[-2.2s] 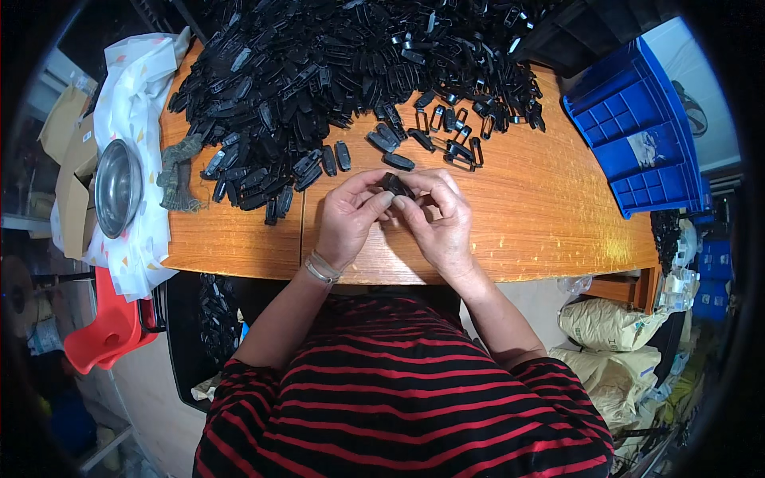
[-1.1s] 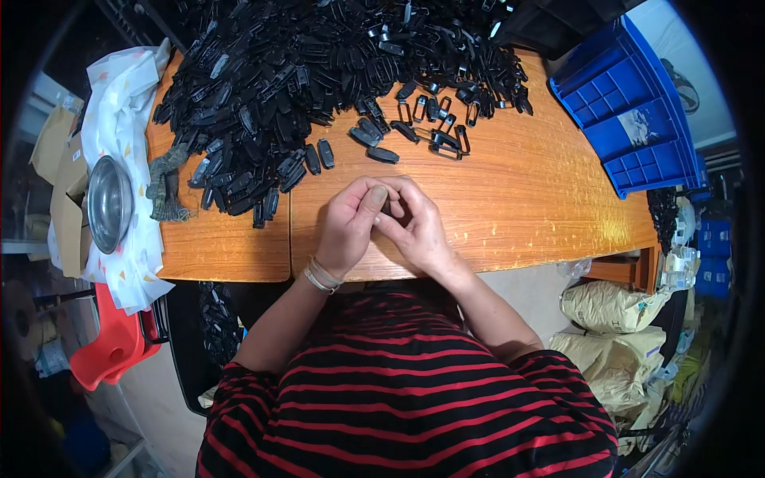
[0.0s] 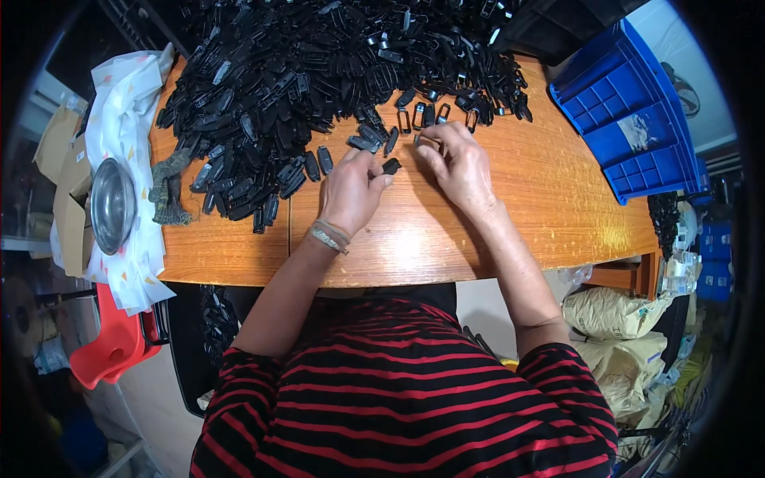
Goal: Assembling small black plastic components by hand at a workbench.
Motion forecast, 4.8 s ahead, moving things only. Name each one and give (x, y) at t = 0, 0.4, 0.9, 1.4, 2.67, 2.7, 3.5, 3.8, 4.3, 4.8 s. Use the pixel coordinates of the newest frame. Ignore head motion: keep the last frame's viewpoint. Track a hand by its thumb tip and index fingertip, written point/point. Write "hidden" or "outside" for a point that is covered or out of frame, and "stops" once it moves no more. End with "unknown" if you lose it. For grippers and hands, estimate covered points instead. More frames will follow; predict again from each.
black oval plastic insert: (390, 166) (387, 159) (386, 165) (374, 193) hidden hidden hidden hidden hidden hidden
black plastic loop frame: (427, 141) (398, 160) (396, 170) (376, 195) hidden hidden hidden hidden hidden hidden
black oval plastic insert: (361, 143) (361, 143) (361, 143) (361, 143) (371, 158) (370, 157) (390, 163) (389, 175) (367, 216) hidden
black plastic loop frame: (437, 162) (437, 162) (437, 162) (437, 162) (425, 181) (425, 181) (401, 167) (396, 181) (372, 223) hidden
left hand: (386, 177)/(375, 169) (386, 171)/(390, 155) (384, 175)/(388, 158) (364, 169)/(382, 188) (370, 163)/(362, 154) (371, 165)/(363, 154) (388, 171)/(391, 153) (390, 183)/(395, 162) (365, 189)/(377, 213) (222, 297)/(221, 285)
right hand: (420, 153)/(426, 140) (401, 170)/(402, 154) (396, 179)/(398, 160) (361, 205)/(377, 177) (430, 187)/(431, 173) (430, 187)/(432, 173) (401, 179)/(408, 167) (392, 193)/(403, 175) (353, 229)/(369, 197) (454, 169)/(460, 156)

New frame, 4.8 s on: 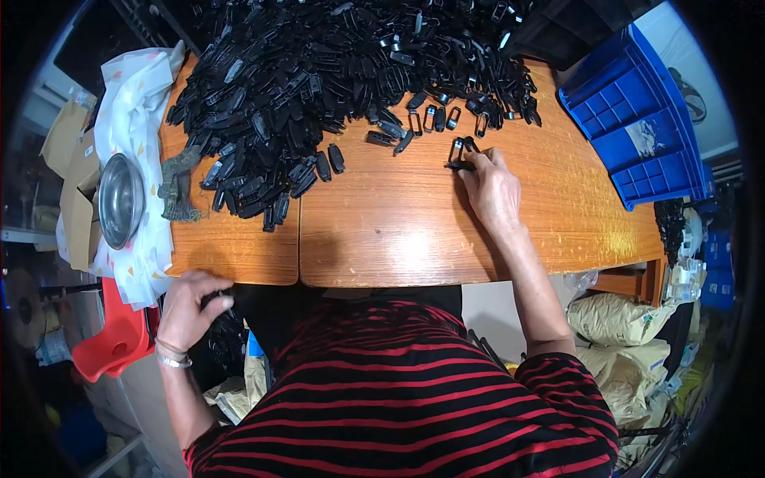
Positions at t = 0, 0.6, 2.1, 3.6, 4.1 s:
black oval plastic insert: (380, 139) (387, 140) (398, 199) hidden hidden
black plastic loop frame: (461, 165) (451, 191) (402, 202) hidden hidden
black plastic loop frame: hidden hidden hidden (416, 176) (422, 152)
left hand: (228, 295)/(228, 283) (385, 139)/(376, 133) (393, 179)/(405, 188) (396, 146)/(393, 145) (407, 155)/(408, 139)
right hand: (462, 172)/(468, 159) (445, 200)/(461, 194) (381, 208)/(398, 185) (421, 182)/(426, 168) (423, 162)/(425, 156)

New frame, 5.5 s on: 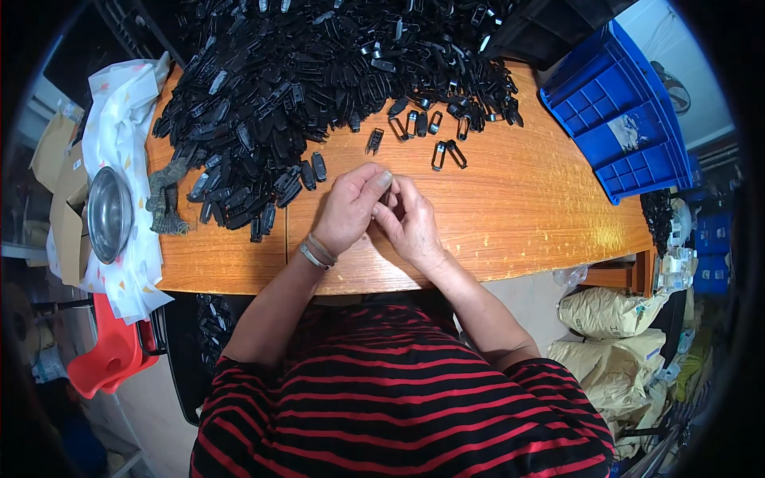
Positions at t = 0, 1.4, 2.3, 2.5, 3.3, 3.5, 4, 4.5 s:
black oval plastic insert: (374, 141) (379, 150) (394, 149) (395, 150) (380, 192) (362, 209) hidden hidden
black plastic loop frame: (398, 129) (412, 162) (406, 151) (406, 153) (383, 195) (365, 212) hidden hidden
black oval plastic insert: (422, 124) (422, 124) (422, 124) (422, 124) (422, 124) (422, 124) (425, 122) (386, 181)
black plastic loop frame: (435, 123) (435, 123) (435, 123) (435, 123) (435, 123) (435, 123) (415, 144) (395, 165)
black plastic loop frame: (411, 123) (411, 123) (411, 123) (411, 123) (411, 123) (411, 123) (415, 123) (361, 160)
left hand: (388, 173)/(395, 189) (373, 158)/(372, 147) (390, 156)/(394, 141) (390, 157)/(394, 140) (372, 167)/(390, 180) (357, 183)/(372, 201) (197, 325)/(192, 315) (264, 233)/(263, 228)
right hand: (371, 206)/(385, 184) (421, 162)/(421, 156) (406, 159)/(411, 146) (405, 161)/(410, 149) (369, 202)/(382, 166) (350, 218)/(361, 184) (434, 119)/(433, 107) (418, 166)/(409, 155)

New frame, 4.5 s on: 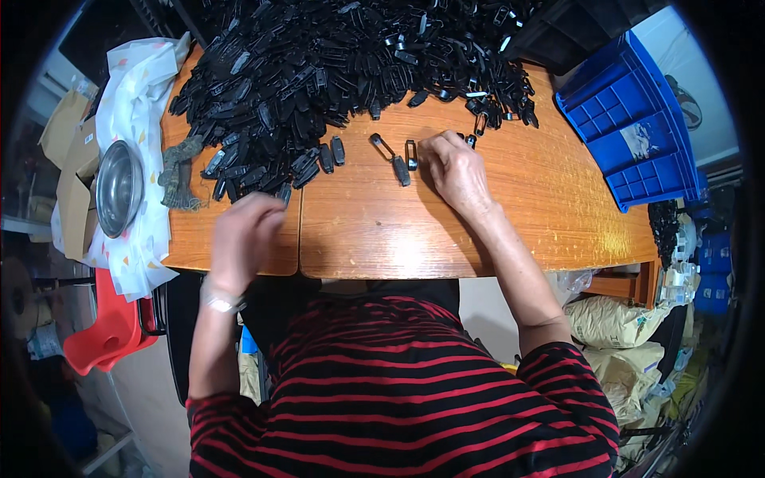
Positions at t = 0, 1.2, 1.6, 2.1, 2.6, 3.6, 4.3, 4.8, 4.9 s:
black oval plastic insert: (400, 171) (381, 162) (380, 166) (372, 195) hidden hidden hidden hidden hidden
black plastic loop frame: (411, 154) (399, 157) (389, 169) (376, 196) hidden hidden hidden hidden hidden
black plastic loop frame: (457, 147) (457, 147) (457, 147) (457, 147) (456, 143) (397, 155) (400, 159) (375, 174) (377, 171)
black oval plastic insert: (326, 158) (326, 158) (326, 158) (326, 158) (326, 158) hidden (355, 178) (361, 167) (361, 167)
left hand: (276, 215)/(275, 210) (378, 167)/(380, 151) (375, 171)/(378, 154) (367, 173)/(382, 182) (327, 173)/(323, 168) (329, 169)/(331, 157) (371, 187)/(366, 169) (366, 174)/(366, 159) (363, 172)/(363, 158)
right hand: (432, 158)/(424, 147) (399, 169)/(403, 158) (387, 179)/(392, 165) (359, 207)/(375, 182) (450, 153)/(463, 145) (405, 161)/(409, 149) (400, 161)/(404, 148) (379, 188)/(381, 167) (380, 185)/(382, 165)

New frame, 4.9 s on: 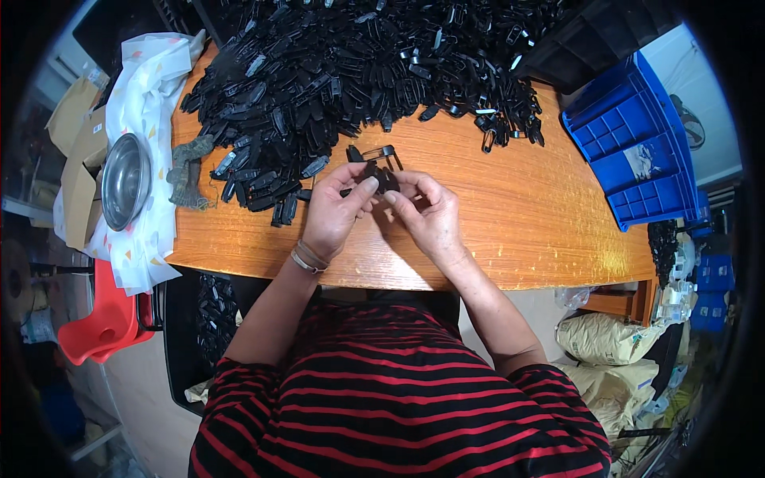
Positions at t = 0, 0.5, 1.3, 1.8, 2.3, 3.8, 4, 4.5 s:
black plastic loop frame: (388, 182) (388, 185) (369, 199) hidden hidden hidden hidden hidden
black oval plastic insert: (373, 177) (377, 180) (366, 198) hidden hidden hidden hidden hidden
heap of black plastic loop frames: (483, 80) (483, 80) (483, 80) (498, 71) (486, 73) (458, 127) (462, 128) (448, 137)
left hand: (374, 182)/(374, 168) (379, 191)/(380, 173) (358, 173)/(376, 195) (362, 198)/(360, 219) (364, 201)/(362, 222) (352, 194)/(350, 218) (347, 196)/(346, 218) (346, 198)/(345, 223)
right hand: (389, 196)/(393, 176) (387, 197)/(391, 180) (369, 214)/(379, 198) (499, 44)/(511, 28) (468, 26)/(485, 23) (468, 109)/(477, 93) (489, 100)/(494, 99) (499, 87)/(510, 86)

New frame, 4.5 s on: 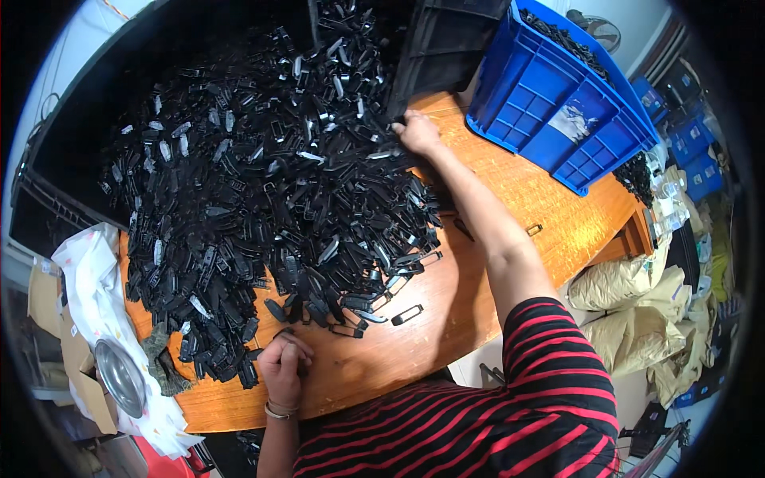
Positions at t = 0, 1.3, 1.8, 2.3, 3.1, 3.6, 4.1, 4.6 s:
heap of black plastic loop frames: (365, 209) (384, 213) (374, 227) (357, 239) (347, 253) (346, 262) (295, 428) (295, 428)
black oval plastic insert: hidden hidden hidden hidden (247, 364) (251, 353) (266, 384) (261, 374)
black plastic loop frame: (347, 330) (347, 330) (347, 330) (347, 330) (347, 330) (347, 330) (342, 326) (327, 327)
left hand: (290, 342)/(301, 360) (280, 328)/(293, 343) (284, 320)/(295, 336) (269, 317)/(291, 323) (240, 377)/(240, 375) (252, 363)/(239, 357) (259, 385)/(254, 374) (267, 375)/(258, 370)
right hand: (393, 124)/(405, 113) (505, 204)/(512, 197) (416, 191)/(425, 178) (408, 189)/(416, 175) (400, 210)/(414, 183) (395, 218)/(407, 190) (349, 331)/(343, 323) (337, 329)/(326, 321)

